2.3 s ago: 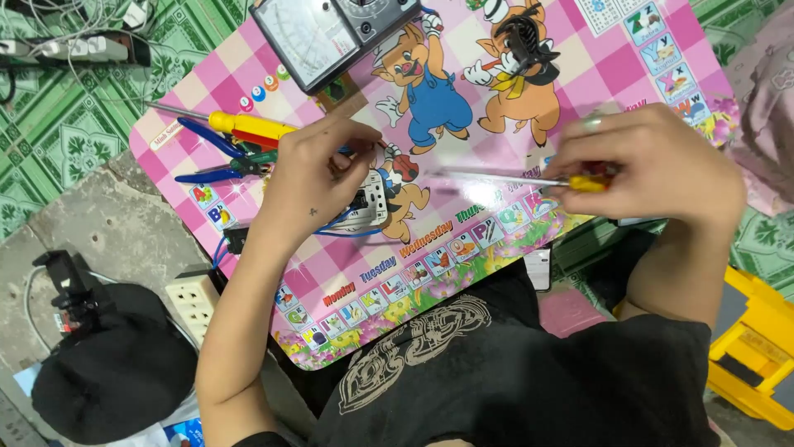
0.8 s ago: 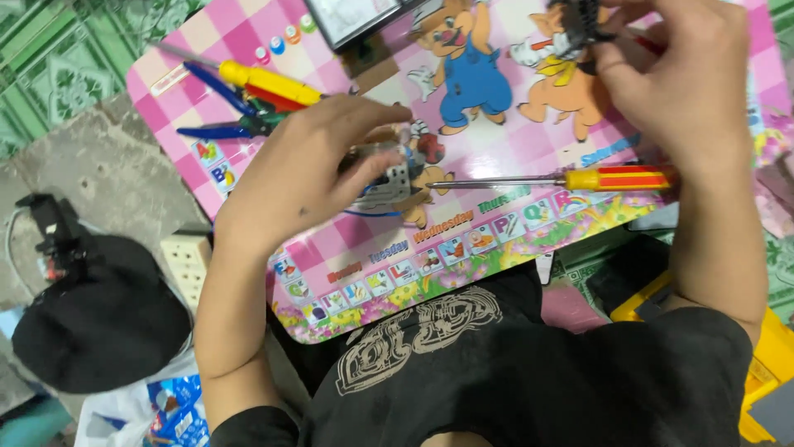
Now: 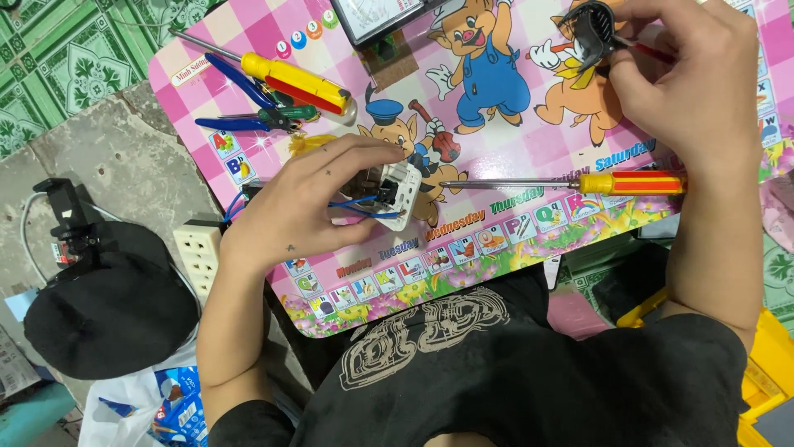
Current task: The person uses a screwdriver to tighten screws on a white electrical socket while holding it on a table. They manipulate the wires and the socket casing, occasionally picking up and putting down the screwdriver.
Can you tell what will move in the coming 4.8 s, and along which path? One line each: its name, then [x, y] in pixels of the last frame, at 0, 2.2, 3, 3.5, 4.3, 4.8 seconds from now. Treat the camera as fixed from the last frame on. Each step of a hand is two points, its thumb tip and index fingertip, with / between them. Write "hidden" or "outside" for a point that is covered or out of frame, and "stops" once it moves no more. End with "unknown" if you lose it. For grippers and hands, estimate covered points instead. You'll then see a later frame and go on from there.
white electrical socket with blue wires: [378, 194] [354, 171] [375, 168] [380, 162] [381, 157] [371, 140]
small red and clear tester screwdriver: [650, 52] hidden [455, 139] [458, 143] [458, 136] [460, 132]
left hand: [373, 217]/[400, 160] [347, 220]/[341, 134] [365, 210]/[359, 119] [347, 177]/[360, 147] [350, 178]/[359, 146] [366, 180]/[347, 119]
right hand: [631, 54]/[617, 19] outside [429, 115]/[412, 116] [426, 125]/[408, 125] [426, 118]/[412, 123] [418, 123]/[416, 120]

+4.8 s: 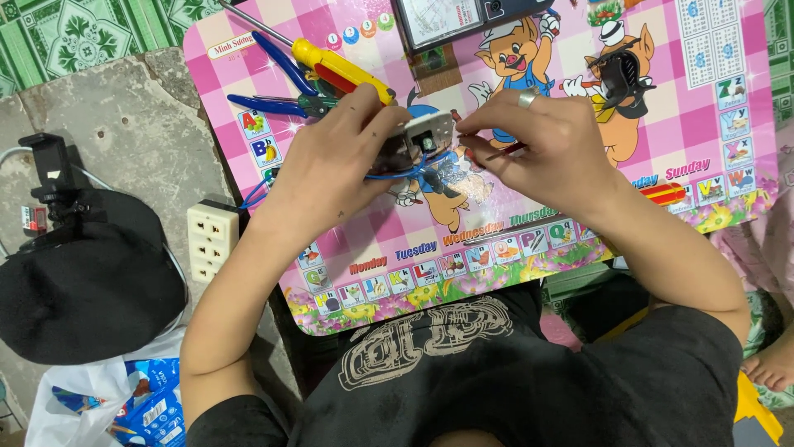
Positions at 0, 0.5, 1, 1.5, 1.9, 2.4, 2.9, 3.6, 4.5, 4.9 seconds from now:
white electrical socket with blue wires: [412, 144] [417, 140] [427, 151] [425, 154] [428, 155] stops
small red and clear tester screwdriver: [504, 148] [484, 151] [480, 147] [483, 149] [483, 149] [495, 141] [486, 143] [478, 144] [463, 144] [461, 145]
left hand: [397, 182]/[396, 121] [411, 186]/[403, 112] [429, 154]/[435, 133] [434, 154]/[438, 127] [443, 144]/[438, 138] stops
right hand: [463, 134]/[466, 131] [456, 134]/[454, 146] [453, 137]/[448, 138] [458, 144]/[442, 134] [460, 144]/[442, 132] [477, 143]/[464, 106] [468, 147]/[471, 139] [463, 135]/[464, 138] stops

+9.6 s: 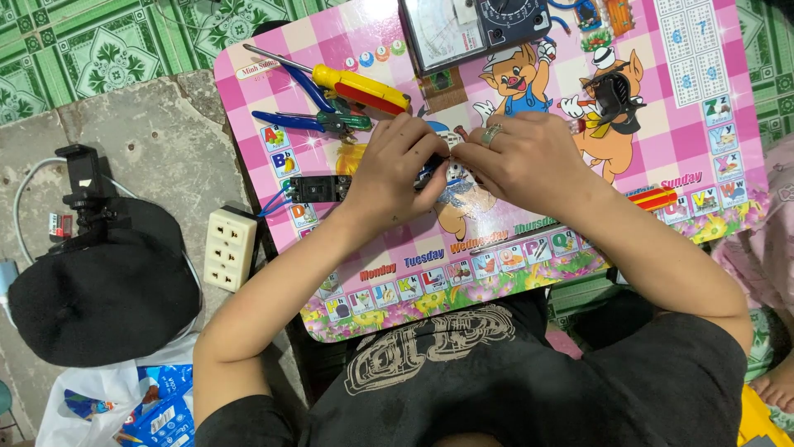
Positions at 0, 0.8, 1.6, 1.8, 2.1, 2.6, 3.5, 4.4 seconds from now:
white electrical socket with blue wires: [440, 164] [441, 162] [431, 161] [432, 161] [430, 168] stops
small red and clear tester screwdriver: hidden hidden hidden [496, 155] [531, 132] [535, 131] hidden hidden
left hand: [443, 160]/[446, 155] [449, 166]/[441, 158] [420, 145]/[447, 135] [427, 155]/[451, 122] [430, 164]/[450, 134] [429, 165]/[445, 126] [432, 166]/[447, 154] [436, 162]/[447, 153]
right hand: [458, 149]/[460, 155] [461, 150]/[464, 152] [449, 166]/[457, 155] [457, 148]/[460, 138] [452, 150]/[449, 154] [467, 153]/[450, 153] [467, 153]/[458, 155] [463, 148]/[460, 151]

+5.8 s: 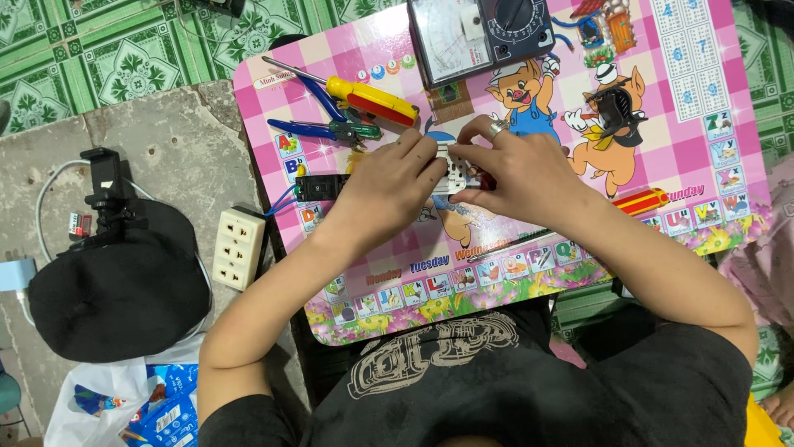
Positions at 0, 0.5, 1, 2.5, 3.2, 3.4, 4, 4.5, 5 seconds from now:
white electrical socket with blue wires: [444, 173] [446, 174] [450, 173] [455, 165] stops
left hand: [428, 161]/[432, 172] [430, 160]/[454, 147] [442, 171]/[455, 168] [457, 168]/[447, 174] [456, 167]/[445, 176] [455, 166]/[445, 176] [457, 164]/[445, 173] stops
right hand: [452, 197]/[455, 154] [452, 197]/[454, 155] [455, 195]/[453, 151] [477, 167]/[476, 167] [476, 166]/[474, 166] [478, 166]/[473, 166] [480, 165]/[473, 167] [481, 159]/[475, 166] [482, 156]/[476, 167]

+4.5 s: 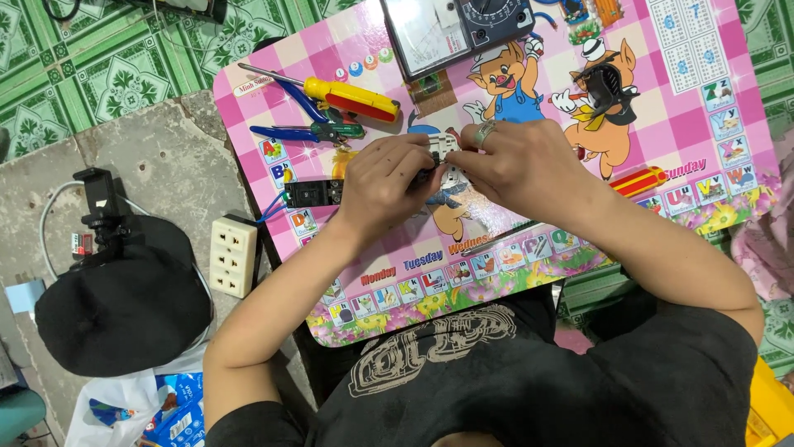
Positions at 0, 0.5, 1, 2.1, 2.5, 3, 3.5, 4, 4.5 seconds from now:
small red and clear tester screwdriver: hidden hidden [488, 149] [523, 132] [524, 133] [531, 129] hidden hidden hidden

